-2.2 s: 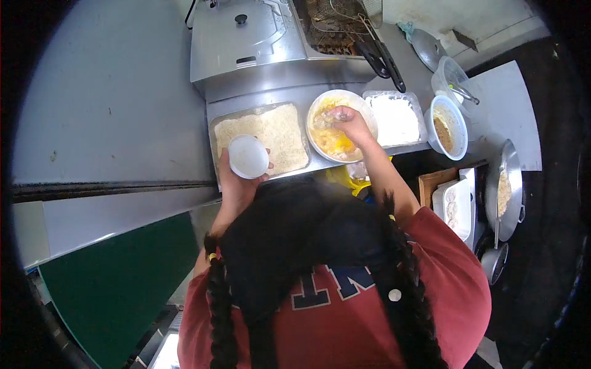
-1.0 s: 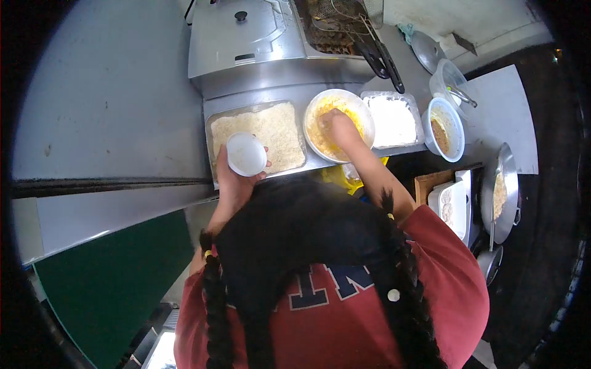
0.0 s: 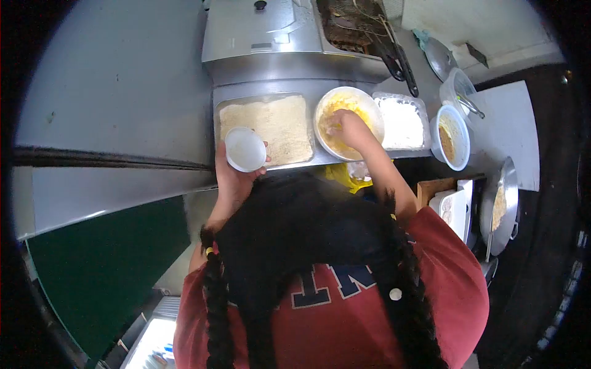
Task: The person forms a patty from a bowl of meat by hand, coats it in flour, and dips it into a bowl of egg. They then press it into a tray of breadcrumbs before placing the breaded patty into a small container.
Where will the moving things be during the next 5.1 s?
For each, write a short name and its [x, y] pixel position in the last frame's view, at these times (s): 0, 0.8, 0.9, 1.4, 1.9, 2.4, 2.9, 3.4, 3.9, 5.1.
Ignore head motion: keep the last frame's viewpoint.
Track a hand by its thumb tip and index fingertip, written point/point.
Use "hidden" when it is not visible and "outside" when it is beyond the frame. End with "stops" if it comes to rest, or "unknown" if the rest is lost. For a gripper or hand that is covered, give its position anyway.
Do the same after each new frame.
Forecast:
small white plastic cup: [245, 149] [222, 164] [224, 162] [255, 128] [257, 124] [260, 125] [253, 124] [250, 126] [262, 129] [219, 150]
meat patty: [330, 127] [328, 126] [328, 126] [328, 126] [328, 126] [328, 126] [330, 119] [331, 120] [278, 118] [265, 129]
left hand: [220, 137]/[253, 130] [197, 157]/[227, 146] [200, 153]/[229, 144] [233, 119]/[258, 109] [234, 112]/[260, 102] [243, 111]/[269, 104] [234, 114]/[263, 106] [229, 116]/[258, 107] [240, 116]/[269, 111] [194, 146]/[224, 128]
right hand: [336, 123]/[331, 116] [266, 133]/[261, 112] [263, 138]/[256, 117] [259, 115]/[250, 104] [259, 112]/[247, 106] [266, 120]/[255, 115] [337, 122]/[330, 107] [333, 124]/[331, 111] [291, 120]/[281, 104] [275, 129]/[271, 113]

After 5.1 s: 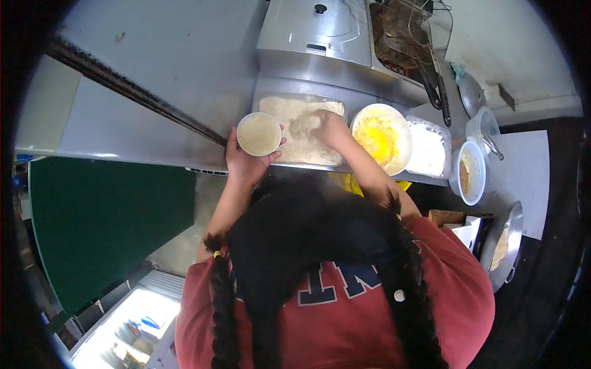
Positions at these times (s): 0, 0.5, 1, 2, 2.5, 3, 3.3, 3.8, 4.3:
right hand: [313, 129]/[312, 113] [301, 134]/[292, 116] [306, 135]/[296, 119] [314, 119]/[301, 111] [312, 132]/[300, 117] [307, 132]/[295, 118] [312, 136]/[299, 125] [314, 138]/[301, 124] [315, 138]/[316, 123]

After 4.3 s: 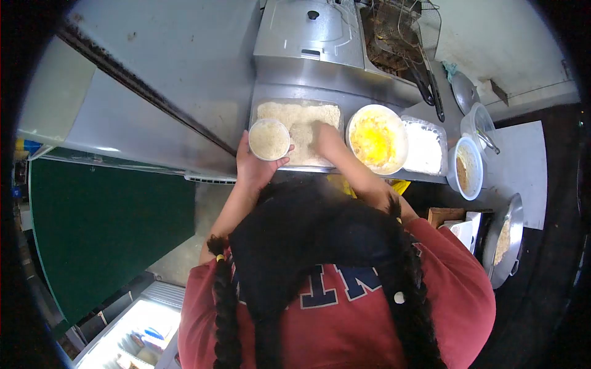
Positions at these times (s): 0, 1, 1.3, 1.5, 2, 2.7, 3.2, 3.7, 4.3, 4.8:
meat patty: [306, 131] [312, 126] [305, 126] [307, 128] [309, 132] hidden hidden [322, 128] [317, 128] [317, 120]
left hand: [245, 128]/[277, 121] [241, 130]/[272, 122] [245, 126]/[276, 120] [247, 125]/[278, 118] [247, 121]/[277, 114] [239, 119]/[273, 109] [240, 120]/[273, 111] [243, 120]/[275, 113] [246, 120]/[277, 114] [257, 120]/[284, 115]
right hand: [313, 141]/[314, 127] [322, 127]/[313, 119] [311, 132]/[301, 115] [312, 133]/[301, 117] [315, 136]/[304, 126] [282, 141]/[275, 125] [320, 136]/[303, 126] [331, 131]/[323, 127] [325, 133]/[316, 117] [320, 127]/[314, 111]

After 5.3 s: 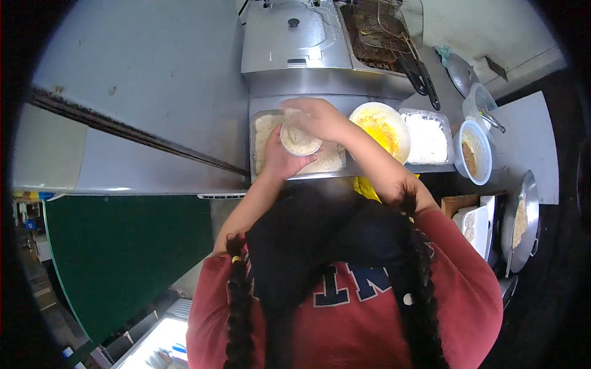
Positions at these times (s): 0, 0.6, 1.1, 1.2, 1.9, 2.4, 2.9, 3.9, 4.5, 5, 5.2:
small white plastic cup: [301, 137] [311, 136] [286, 138] [276, 139] [290, 135] [306, 141] [309, 140] [310, 143] [280, 137] [301, 137] [308, 140]
meat patty: [301, 137] [311, 138] [286, 138] [276, 139] [290, 136] [306, 143] [310, 142] [310, 145] [280, 137] [301, 138] [308, 142]
left hand: [282, 121]/[310, 119] [292, 113]/[322, 116] [267, 122]/[297, 119] [257, 124]/[287, 118] [270, 130]/[291, 117] [280, 119]/[316, 125] [285, 116]/[327, 126] [284, 121]/[322, 127] [259, 123]/[287, 116] [280, 122]/[304, 118] [286, 117]/[316, 121]
right hand: [292, 117]/[282, 104] [286, 104]/[287, 103] [299, 100]/[295, 94] [303, 127]/[300, 115] [296, 130]/[285, 120] [290, 113]/[296, 117] [290, 113]/[296, 115] [293, 116]/[296, 117] [314, 148]/[309, 139] [295, 116]/[288, 107] [288, 115]/[291, 114]

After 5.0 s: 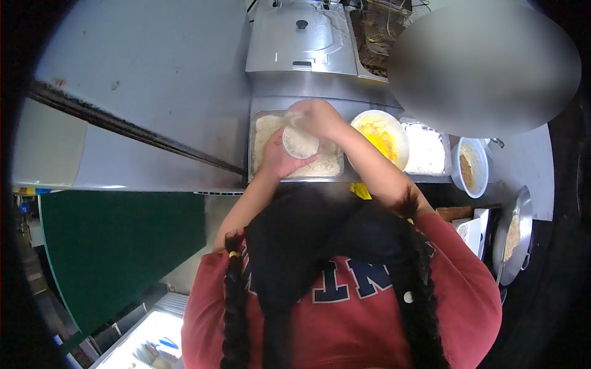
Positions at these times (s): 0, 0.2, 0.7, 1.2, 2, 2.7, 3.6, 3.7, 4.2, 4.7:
small white plastic cup: [301, 140] [308, 144] [309, 146] [312, 148] [311, 149] [309, 148] [314, 151] [313, 151] [312, 148] [316, 152]
meat patty: [301, 141] [308, 145] [309, 148] [312, 150] [311, 150] [309, 150] [314, 152] stops
left hand: [281, 123]/[305, 122] [288, 120]/[317, 125] [287, 119]/[318, 136] [289, 122]/[325, 138] [290, 122]/[323, 136] [287, 121]/[323, 137] [292, 125]/[326, 139] [292, 122]/[327, 141] [291, 123]/[324, 139] [295, 124]/[330, 142]
right hand: [297, 119]/[290, 110] [290, 117]/[293, 116] [293, 125]/[292, 127] [288, 125]/[294, 126] [296, 115]/[298, 121] [294, 119]/[296, 123] [296, 121]/[296, 122] [294, 127]/[296, 129] stops

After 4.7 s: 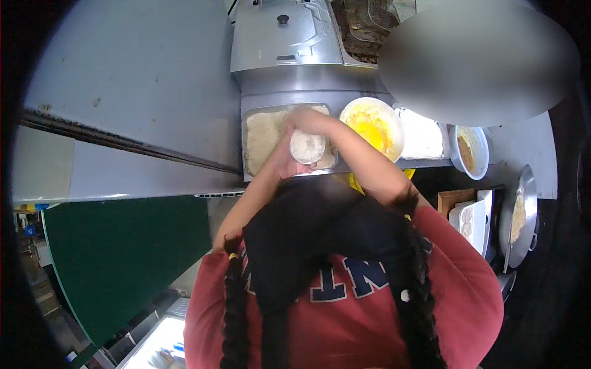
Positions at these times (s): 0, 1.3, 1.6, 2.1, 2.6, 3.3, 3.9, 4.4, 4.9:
small white plastic cup: [307, 145] [305, 136] [304, 133] [307, 136] [301, 134] [294, 133] [303, 137] [300, 135] [295, 115]
meat patty: [307, 146] [305, 138] hidden hidden hidden hidden [304, 138] [300, 138] [310, 130]
left hand: [284, 119]/[321, 134] [290, 112]/[316, 112] [288, 109]/[311, 99] [290, 110]/[316, 106] [283, 110]/[306, 103] [277, 114]/[300, 106] [286, 114]/[309, 111] [281, 113]/[304, 108] [301, 112]/[285, 101]
right hand: [285, 120]/[290, 121] [286, 108]/[283, 108] [282, 114]/[277, 90] [285, 113]/[275, 92] [283, 112]/[274, 89] [282, 113]/[274, 95] [282, 99]/[280, 100] [274, 99]/[270, 101] [311, 108]/[299, 111]

